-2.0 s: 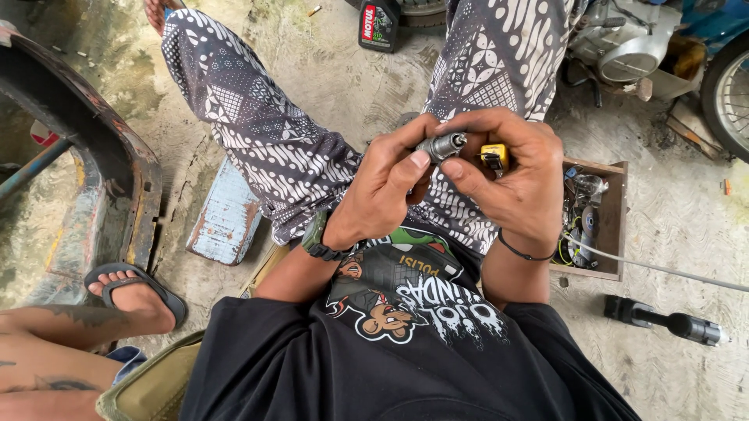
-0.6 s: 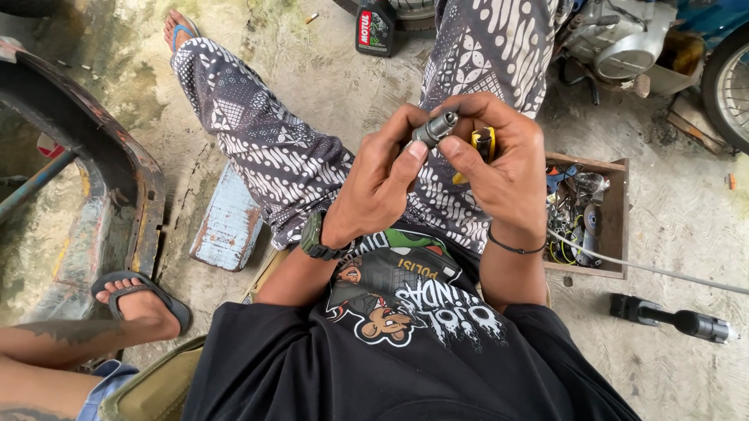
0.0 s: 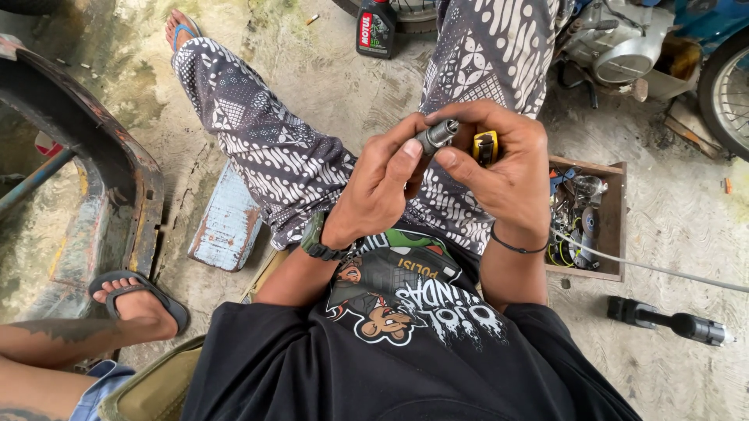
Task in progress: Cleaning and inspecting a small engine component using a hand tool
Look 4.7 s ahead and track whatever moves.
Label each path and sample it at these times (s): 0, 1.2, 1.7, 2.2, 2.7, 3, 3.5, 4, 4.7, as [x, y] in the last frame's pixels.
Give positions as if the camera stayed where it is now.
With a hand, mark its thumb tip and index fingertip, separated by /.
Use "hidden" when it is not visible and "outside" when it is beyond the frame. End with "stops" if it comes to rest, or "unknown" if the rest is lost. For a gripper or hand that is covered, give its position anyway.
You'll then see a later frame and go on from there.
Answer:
left hand: [409, 140]/[447, 147] [412, 143]/[450, 152] [435, 160]/[439, 119] [420, 145]/[444, 144] [430, 145]/[447, 123] [423, 141]/[447, 121] [419, 144]/[449, 146] [418, 149]/[450, 152] [416, 147]/[450, 135]
right hand: [432, 151]/[437, 122] [430, 155]/[437, 127] [435, 147]/[441, 122] [439, 147]/[445, 120] [441, 140]/[451, 115] [440, 140]/[448, 117] [432, 150]/[436, 122] stops

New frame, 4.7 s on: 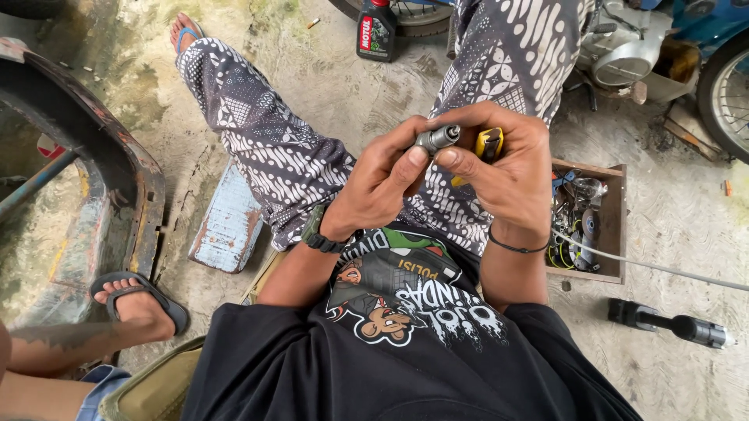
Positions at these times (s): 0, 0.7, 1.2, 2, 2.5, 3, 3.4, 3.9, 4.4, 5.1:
left hand: [415, 148]/[449, 136] [410, 139]/[450, 150] [433, 159]/[441, 140] [437, 149]/[438, 122] [428, 145]/[439, 142] [429, 145]/[445, 159] [421, 141]/[437, 178] [417, 137]/[428, 186] [434, 162]/[441, 126] [420, 144]/[444, 154]
right hand: [430, 152]/[438, 122] [435, 154]/[434, 123] [436, 151]/[443, 120] [444, 135]/[450, 110] [441, 137]/[441, 111] [450, 143]/[448, 116] [435, 152]/[435, 121] [440, 149]/[443, 118] [434, 147]/[438, 117] [431, 144]/[434, 115]

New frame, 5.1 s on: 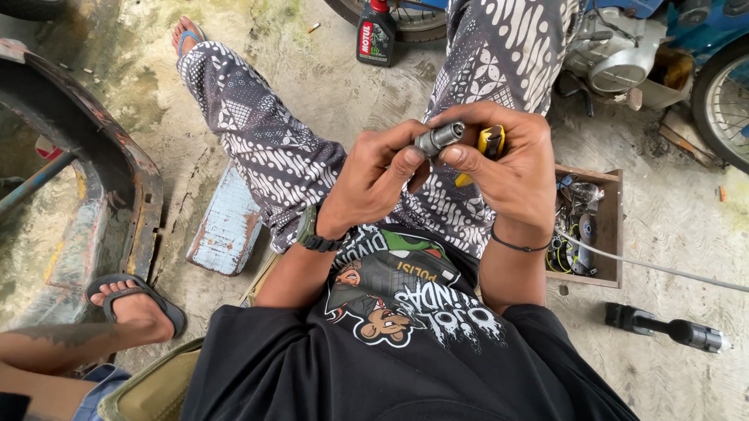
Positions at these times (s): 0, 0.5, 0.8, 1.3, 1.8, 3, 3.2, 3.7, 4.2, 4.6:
metal spark plug: [435, 139] [430, 123] [420, 105] [416, 107] [412, 110] [421, 134] [422, 139] [426, 141] [430, 135] [427, 130]
yellow utility knife: [489, 144] [487, 143] [475, 139] [473, 140] [466, 142] [463, 146] [463, 150] [467, 153] [466, 144] [463, 139]
left hand: [418, 148]/[442, 158] [416, 136]/[431, 145] [407, 120]/[409, 148] [406, 122]/[410, 146] [409, 124]/[419, 126] [414, 149]/[423, 136] [416, 151]/[421, 145] [420, 153]/[429, 143] [419, 149]/[432, 136] [412, 138]/[428, 143]
right hand: [429, 148]/[432, 120] [437, 140]/[441, 103] [451, 116]/[441, 83] [464, 131]/[457, 121] [437, 157]/[457, 111] [432, 153]/[427, 108] [429, 154]/[424, 115] [433, 156]/[422, 117] [438, 147]/[431, 139] [442, 142]/[424, 126]

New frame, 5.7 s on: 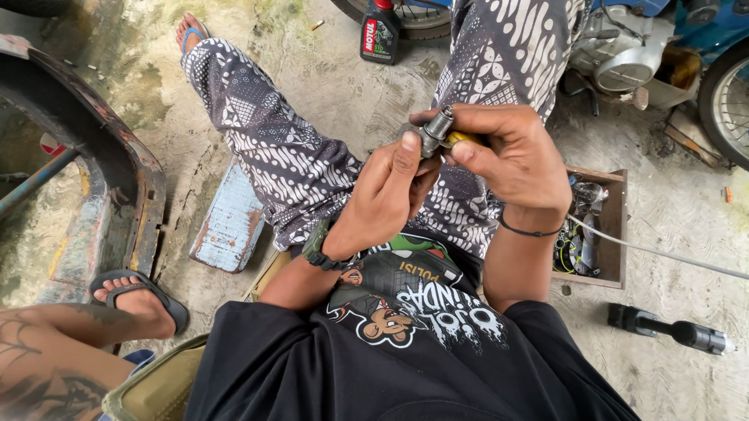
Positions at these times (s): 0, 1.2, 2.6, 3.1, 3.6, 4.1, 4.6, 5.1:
left hand: [413, 133]/[412, 193] [431, 139]/[426, 114] [426, 148]/[409, 151] [435, 159]/[417, 135] [422, 152]/[408, 134] [418, 131]/[406, 140] [418, 122]/[408, 143] [408, 121]/[433, 123]
right hand: [451, 150]/[423, 122] [441, 128]/[434, 134] [448, 156]/[446, 159] [445, 144]/[442, 160] [437, 146]/[426, 145] [446, 141]/[443, 154] [447, 137]/[421, 113] [447, 131]/[426, 124]

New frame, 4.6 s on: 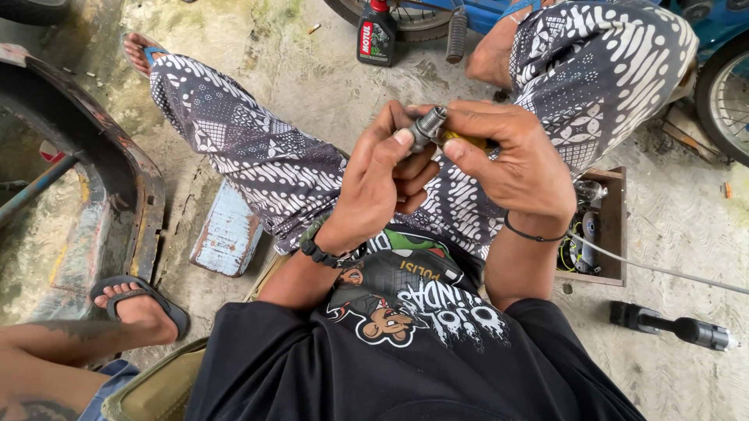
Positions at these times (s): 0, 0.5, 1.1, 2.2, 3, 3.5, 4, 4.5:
metal spark plug: [425, 127] [419, 130] [417, 126] [395, 107] [409, 105] [390, 105] [378, 103] [378, 109]
yellow utility knife: [467, 140] [465, 137] [458, 132] [461, 132] [463, 127] [440, 127] [426, 126] [421, 122]
left hand: [413, 125]/[404, 145] [404, 124]/[428, 126] [392, 111]/[428, 148] [376, 90]/[408, 130] [390, 106]/[411, 130] [375, 111]/[391, 113] [364, 108]/[379, 110] [368, 114]/[376, 111]
right hand: [442, 139]/[416, 116] [442, 133]/[421, 126] [446, 127]/[417, 115] [438, 123]/[434, 112] [431, 132]/[436, 101] [408, 137]/[415, 98] [395, 137]/[402, 96] [393, 128]/[398, 95]

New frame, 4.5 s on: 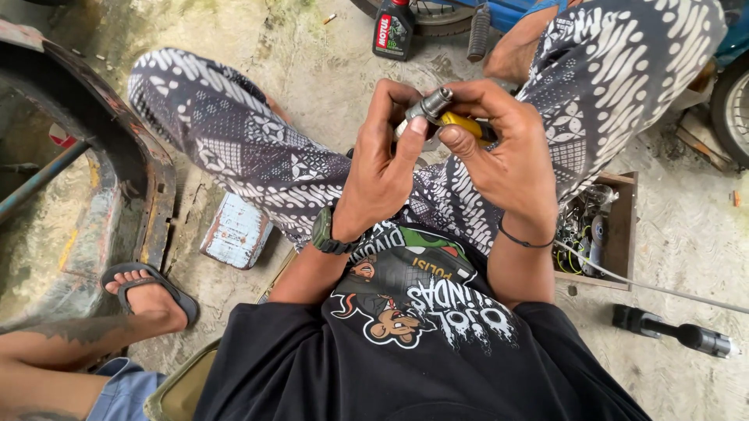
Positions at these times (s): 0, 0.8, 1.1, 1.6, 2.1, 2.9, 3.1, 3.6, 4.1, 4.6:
metal spark plug: [426, 111] [429, 68] [436, 99] [440, 109] [453, 134] [453, 137] [450, 126] [447, 132] [472, 143] [480, 206]
yellow utility knife: [466, 125] [460, 76] [465, 116] [469, 130] [479, 156] [493, 155] [496, 139] [521, 155] [530, 175] [529, 250]
left hand: [418, 117]/[421, 113] [424, 57]/[414, 70] [420, 95]/[416, 101] [430, 99]/[422, 111] [443, 126]/[441, 136] [440, 129]/[453, 130] [436, 124]/[447, 121] [441, 119]/[453, 130] [470, 140]/[471, 142] [478, 208]/[467, 206]
right hand: [438, 130]/[441, 97] [436, 77]/[429, 44] [440, 119]/[433, 80] [442, 126]/[441, 86] [454, 160]/[452, 114] [461, 153]/[454, 111] [463, 132]/[468, 94] [501, 138]/[491, 112] [513, 174]/[498, 159] [501, 251]/[508, 190]

